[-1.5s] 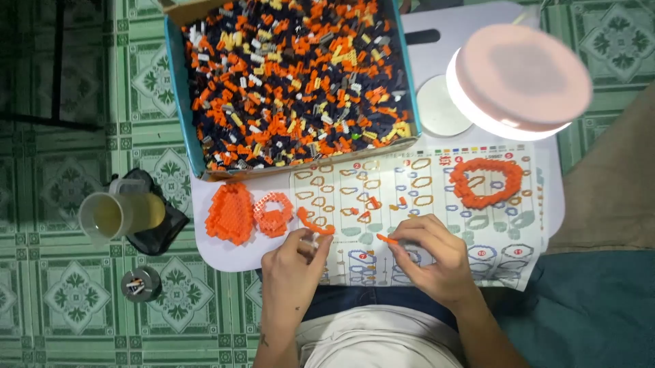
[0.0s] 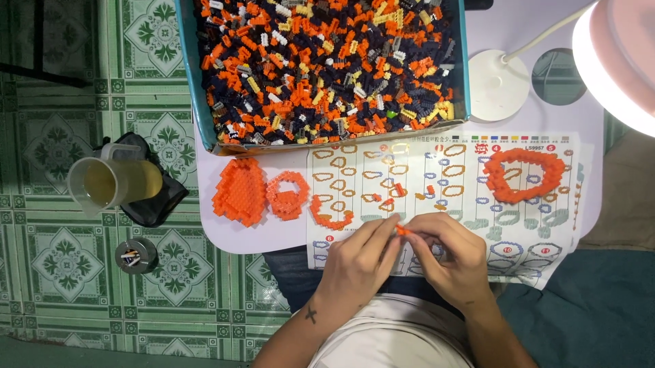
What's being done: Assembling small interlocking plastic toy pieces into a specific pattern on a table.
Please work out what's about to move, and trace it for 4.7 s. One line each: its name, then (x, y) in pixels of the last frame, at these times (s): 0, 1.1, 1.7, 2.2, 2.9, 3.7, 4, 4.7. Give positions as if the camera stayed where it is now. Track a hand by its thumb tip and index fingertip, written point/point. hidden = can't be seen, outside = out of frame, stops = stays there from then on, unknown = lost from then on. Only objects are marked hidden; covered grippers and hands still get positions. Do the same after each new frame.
small orange brick: (403, 232) (431, 221) (415, 222) stops
left hand: (394, 240)/(397, 213) (405, 239)/(411, 224) (346, 304)/(349, 303) (216, 272)/(208, 283) (235, 295)/(214, 295) (237, 307)/(214, 304) stops
right hand: (408, 242)/(408, 231) (437, 234)/(434, 218) (437, 327)/(448, 336) (496, 314)/(517, 290) (472, 321)/(510, 300) (478, 328)/(512, 298) (473, 318)/(508, 297) (478, 326)/(510, 298)

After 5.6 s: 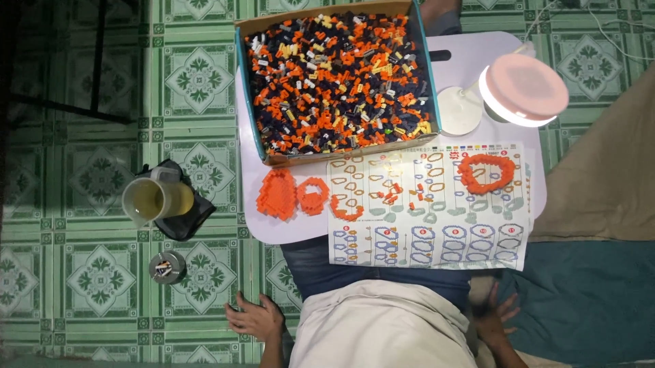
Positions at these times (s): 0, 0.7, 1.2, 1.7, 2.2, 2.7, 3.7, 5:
curved orange brick assembly: (346, 216) (346, 216) (346, 216) (346, 216) (346, 216) (346, 216) (355, 213) (359, 219)
left hand: (259, 296)/(236, 294) (262, 291)/(237, 288) (262, 287)/(237, 285) (261, 287)/(236, 285) (231, 281)/(230, 283) (313, 227)/(317, 224) (350, 196)/(349, 185) (353, 207)/(346, 179)
right hand: (466, 304)/(498, 283) (464, 310)/(487, 283) (460, 308)/(495, 280) (468, 312)/(495, 282) (543, 290)/(536, 293) (401, 210)/(399, 195) (375, 199)/(371, 186) (385, 194)/(383, 180)

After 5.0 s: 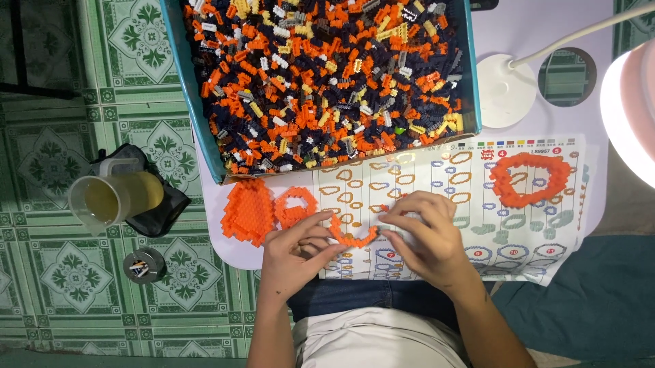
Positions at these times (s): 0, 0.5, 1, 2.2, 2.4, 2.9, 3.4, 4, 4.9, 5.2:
curved orange brick assembly: (351, 240) (351, 244) (350, 244) (343, 241) (342, 241) (343, 243) (339, 238) stops
left hand: (341, 250)/(331, 214) (342, 254)/(332, 216) (339, 253)/(330, 215) (343, 253)/(332, 248) (344, 254)/(331, 254) (347, 257)/(332, 256) (342, 247)/(334, 254) (341, 244)/(334, 250) stops
right hand: (383, 237)/(380, 222) (425, 223)/(424, 210) (415, 232)/(411, 218) (361, 253)/(359, 242) (361, 253)/(358, 239) (361, 244)/(357, 228) (363, 242)/(355, 229) stops

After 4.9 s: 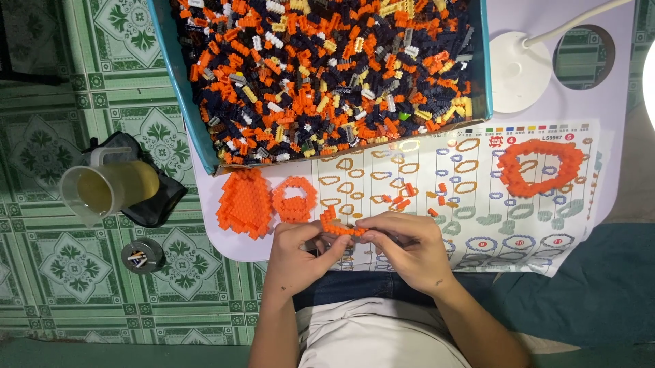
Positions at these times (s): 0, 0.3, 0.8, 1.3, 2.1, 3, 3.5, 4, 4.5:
left hand: (346, 238)/(338, 244) (346, 236)/(339, 242) (346, 237)/(339, 243) (344, 236)/(342, 238) (343, 236)/(345, 231) (339, 237)/(339, 229) (344, 236)/(343, 229) stops

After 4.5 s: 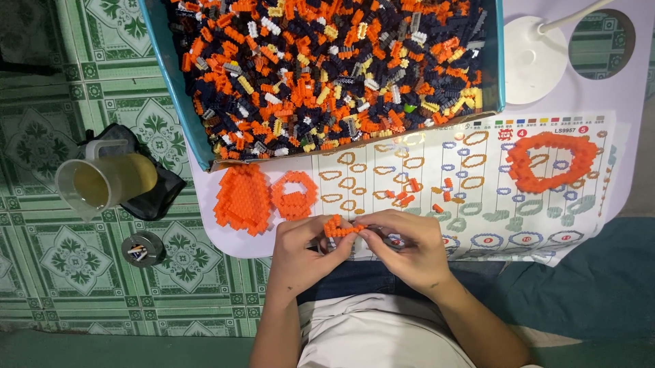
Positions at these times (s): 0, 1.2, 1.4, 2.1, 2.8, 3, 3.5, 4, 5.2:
curved orange brick assembly: (341, 228) (358, 222) (358, 221) (355, 218) (354, 212) (353, 211) stops
left hand: (349, 236)/(347, 226) (345, 228)/(339, 210) (343, 224)/(339, 211) (340, 222)/(339, 214) (345, 220)/(340, 210) (343, 219)/(339, 206) (338, 215)/(334, 204) stops
right hand: (365, 233)/(356, 222) (385, 231)/(377, 209) (386, 226)/(376, 205) (381, 225)/(374, 213) (380, 220)/(376, 209) stops

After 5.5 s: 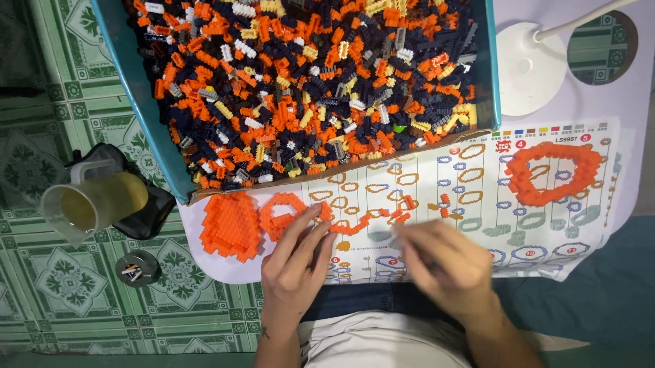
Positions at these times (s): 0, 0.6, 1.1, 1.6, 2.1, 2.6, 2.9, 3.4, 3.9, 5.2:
curved orange brick assembly: (344, 229) (339, 224) (340, 222) (339, 219) stops
small orange brick: (409, 202) (406, 204) (395, 214) (385, 223) (374, 233) (368, 226) stops
left hand: (330, 234)/(326, 223) (372, 240)/(371, 227) (363, 240)/(366, 227) (355, 245)/(359, 231) (353, 247)/(357, 231) (352, 242)/(357, 231) (353, 242)/(357, 231) (353, 242)/(357, 230) (352, 241)/(358, 229) (357, 243)/(360, 228)
right hand: (403, 246)/(397, 228) (424, 220)/(414, 200) (401, 253)/(396, 241) (400, 254)/(387, 234) (380, 248)/(380, 242) (377, 238)/(373, 229) (376, 238)/(373, 230) (375, 236)/(372, 228) (375, 247)/(369, 227) (374, 247)/(372, 229)

